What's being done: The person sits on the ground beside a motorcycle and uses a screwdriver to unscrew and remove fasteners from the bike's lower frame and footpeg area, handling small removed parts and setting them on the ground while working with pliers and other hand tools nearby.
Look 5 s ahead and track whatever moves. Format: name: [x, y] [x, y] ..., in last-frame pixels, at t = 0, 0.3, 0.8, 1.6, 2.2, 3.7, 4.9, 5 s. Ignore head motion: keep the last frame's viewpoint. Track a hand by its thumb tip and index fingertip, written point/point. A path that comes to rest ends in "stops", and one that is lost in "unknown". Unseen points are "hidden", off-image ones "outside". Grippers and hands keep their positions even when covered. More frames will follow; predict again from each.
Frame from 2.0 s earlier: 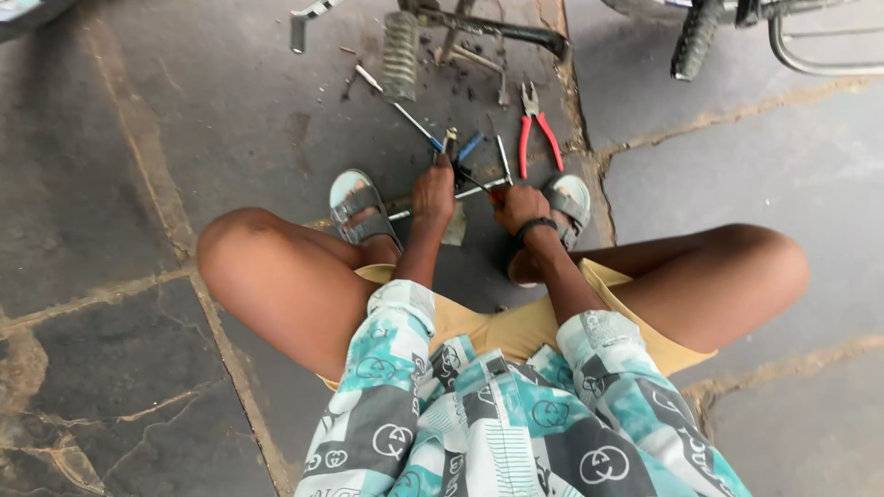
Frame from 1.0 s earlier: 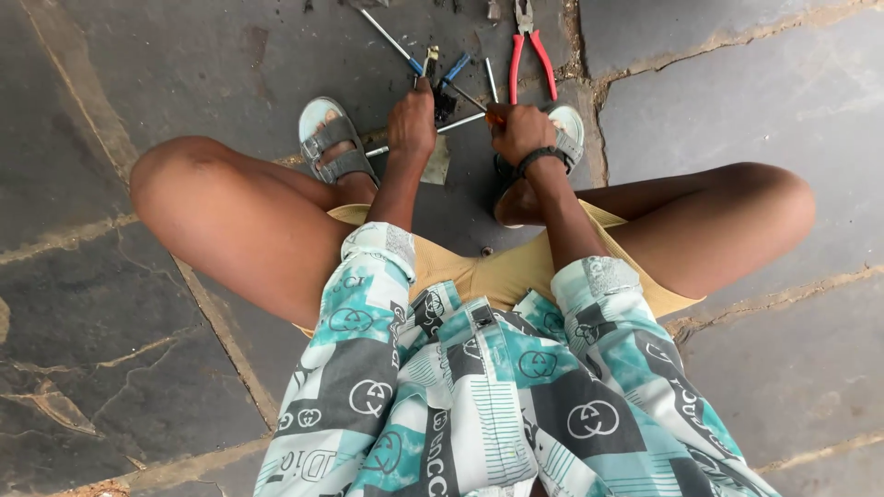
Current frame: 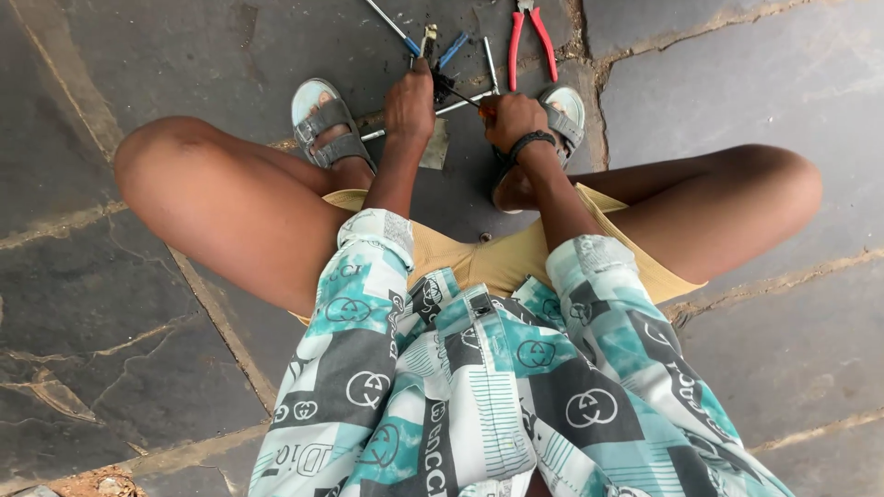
orange-handled screwdriver: [474, 104] [467, 107] [505, 80] outside [480, 29] [476, 13] [461, 18] [462, 31]
greasy metal sprocket cover: [437, 88] [436, 84] [424, 83] [291, 54] [236, 24] outside [253, 48] [250, 48]
left hand: [417, 91]/[414, 62] [416, 94]/[413, 57] [412, 94]/[396, 66] [245, 67]/[233, 37] [177, 13]/outside outside [200, 35]/[180, 10] [197, 35]/[177, 9]
right hand: [487, 121]/[487, 111] [483, 126]/[477, 112] [511, 93]/[515, 74] [503, 38]/[494, 27] [481, 59]/[476, 45] [472, 80]/[480, 65] [446, 66]/[465, 42] [450, 83]/[467, 61]

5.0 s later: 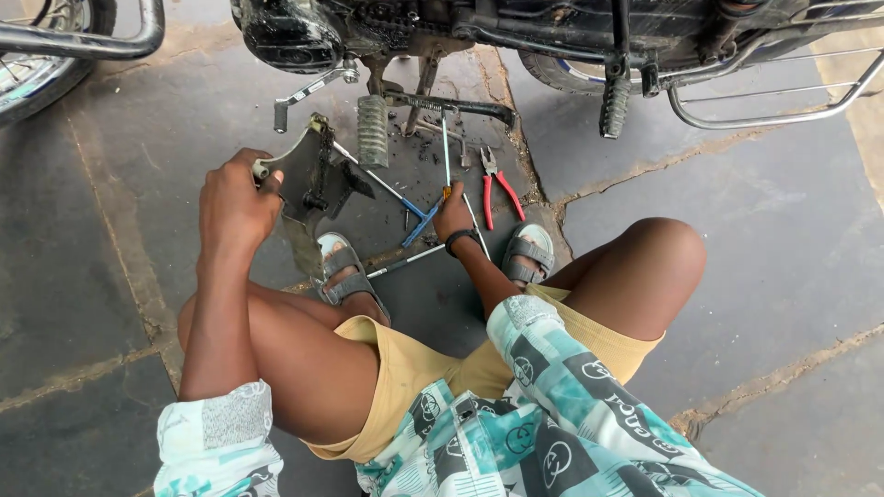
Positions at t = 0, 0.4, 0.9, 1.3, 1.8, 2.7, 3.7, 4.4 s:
orange-handled screwdriver: [447, 170] [471, 225] [504, 211] [455, 256] [447, 255] [444, 232] [470, 239] [445, 231]
greasy metal sprocket cover: [309, 181] [358, 185] [418, 214] [418, 223] [421, 223] [420, 214] [417, 222] [423, 222]
left hand: [278, 174]/[266, 161] [324, 171]/[318, 161] [401, 200]/[396, 192] [408, 221]/[397, 207] [409, 226]/[396, 209] [409, 224]/[393, 201] [404, 230]/[389, 204] [405, 228]/[396, 214]
right hand: [441, 205]/[453, 190] [462, 245]/[476, 231] [491, 223]/[497, 219] [464, 268]/[462, 250] [460, 271]/[454, 258] [462, 257]/[451, 234] [474, 257]/[474, 244] [460, 250]/[452, 232]

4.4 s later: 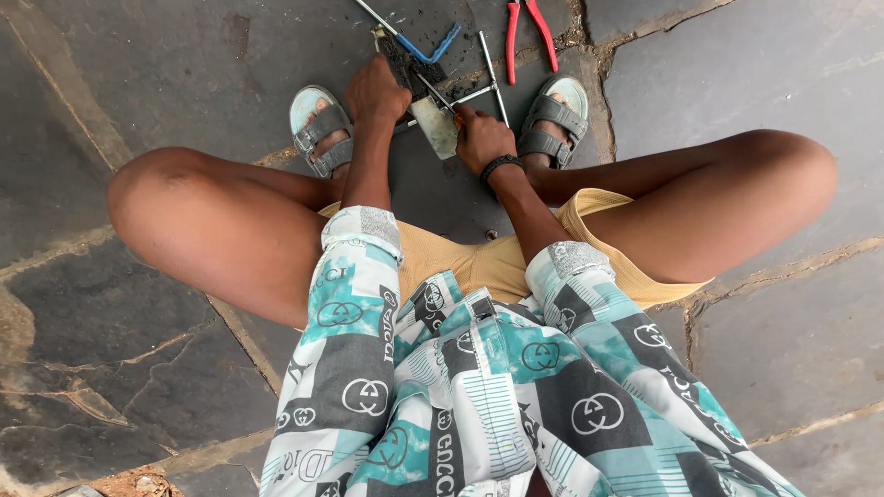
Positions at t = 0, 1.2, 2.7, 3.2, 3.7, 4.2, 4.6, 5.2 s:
orange-handled screwdriver: [446, 104] [445, 99] [459, 104] [478, 98] [468, 102] [484, 77] [485, 71] [462, 125]
left hand: [395, 97]/[383, 77] [401, 99]/[390, 82] [404, 102]/[395, 91] [402, 103]/[392, 89] [404, 102]/[393, 86] [406, 101]/[391, 81] [403, 100]/[392, 83] [394, 99]/[380, 60]
right hand: [464, 131]/[456, 105] [463, 128]/[455, 102] [485, 141]/[468, 115] [494, 137]/[475, 109] [481, 133]/[466, 109] [492, 125]/[488, 98] [479, 118]/[493, 83] [480, 149]/[471, 123]

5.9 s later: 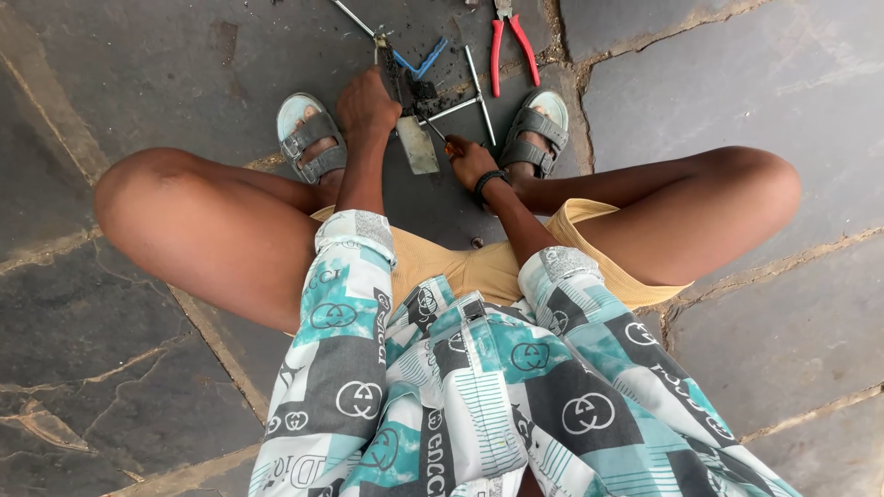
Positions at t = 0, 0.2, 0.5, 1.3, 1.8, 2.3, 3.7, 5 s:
orange-handled screwdriver: [442, 138] [445, 133] [446, 134] [451, 138] [436, 137] [429, 124] outside [394, 9]
left hand: [390, 110]/[374, 74] [390, 111]/[378, 88] [392, 110]/[378, 88] [392, 110]/[378, 90] [380, 108]/[364, 68] [371, 107]/[362, 69] [389, 109]/[377, 88] [391, 112]/[382, 92]
right hand: [458, 154]/[447, 135] [460, 151]/[453, 134] [465, 149]/[458, 131] [466, 149]/[460, 133] [455, 150]/[445, 132] [447, 148]/[434, 122] [405, 13]/outside [408, 24]/[388, 28]

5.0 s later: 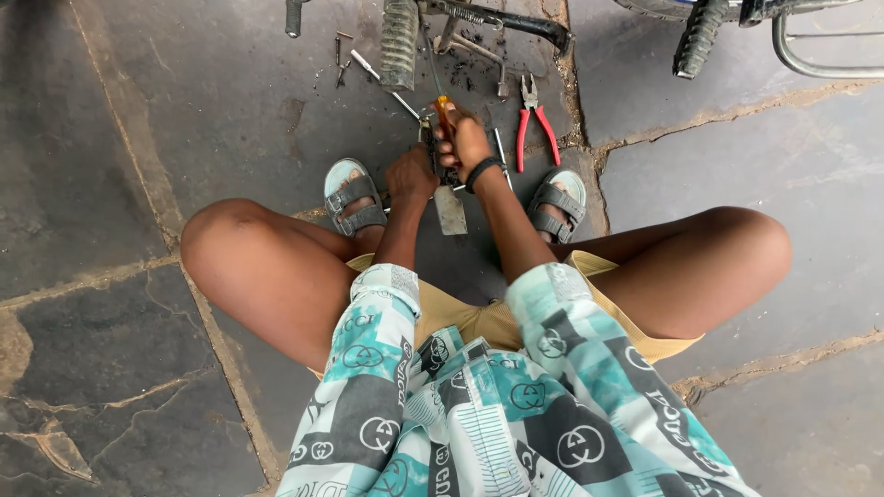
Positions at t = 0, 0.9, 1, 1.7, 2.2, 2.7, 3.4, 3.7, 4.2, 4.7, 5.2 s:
orange-handled screwdriver: [439, 94] [456, 183] [456, 184] [449, 173] [458, 176] [453, 166] [466, 154] [462, 149] [463, 154] [463, 154] [462, 146]
right hand: [450, 105]/[432, 108] [469, 207]/[464, 184] [466, 206]/[462, 182] [461, 193]/[460, 171] [471, 197]/[467, 177] [464, 186]/[458, 165] [485, 164]/[474, 152] [484, 162]/[472, 149] [482, 166]/[470, 151] [485, 159]/[471, 148] [480, 160]/[478, 153]

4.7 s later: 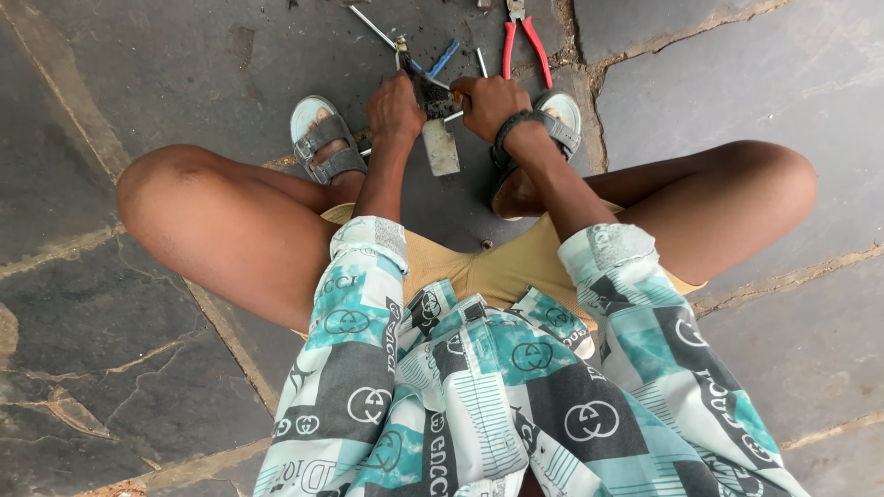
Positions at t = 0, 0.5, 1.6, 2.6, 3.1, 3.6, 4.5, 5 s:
orange-handled screwdriver: [446, 87] [445, 77] [446, 100] [472, 109] [451, 117] [451, 118] [465, 87] [500, 91]
greasy metal sprocket cover: [430, 101] [431, 100] [423, 100] [425, 105] [426, 102] [427, 101] [413, 105] [397, 92]
left hand: [414, 112]/[403, 86] [415, 110]/[405, 88] [407, 108]/[392, 84] [408, 112]/[395, 85] [410, 113]/[396, 82] [412, 109]/[396, 81] [397, 112]/[381, 79] [378, 105]/[368, 64]
right hand: [471, 93]/[456, 80] [466, 94]/[463, 85] [465, 122]/[453, 111] [482, 130]/[481, 106] [464, 147]/[458, 114] [459, 149]/[456, 119] [455, 115]/[461, 86] [483, 111]/[496, 82]

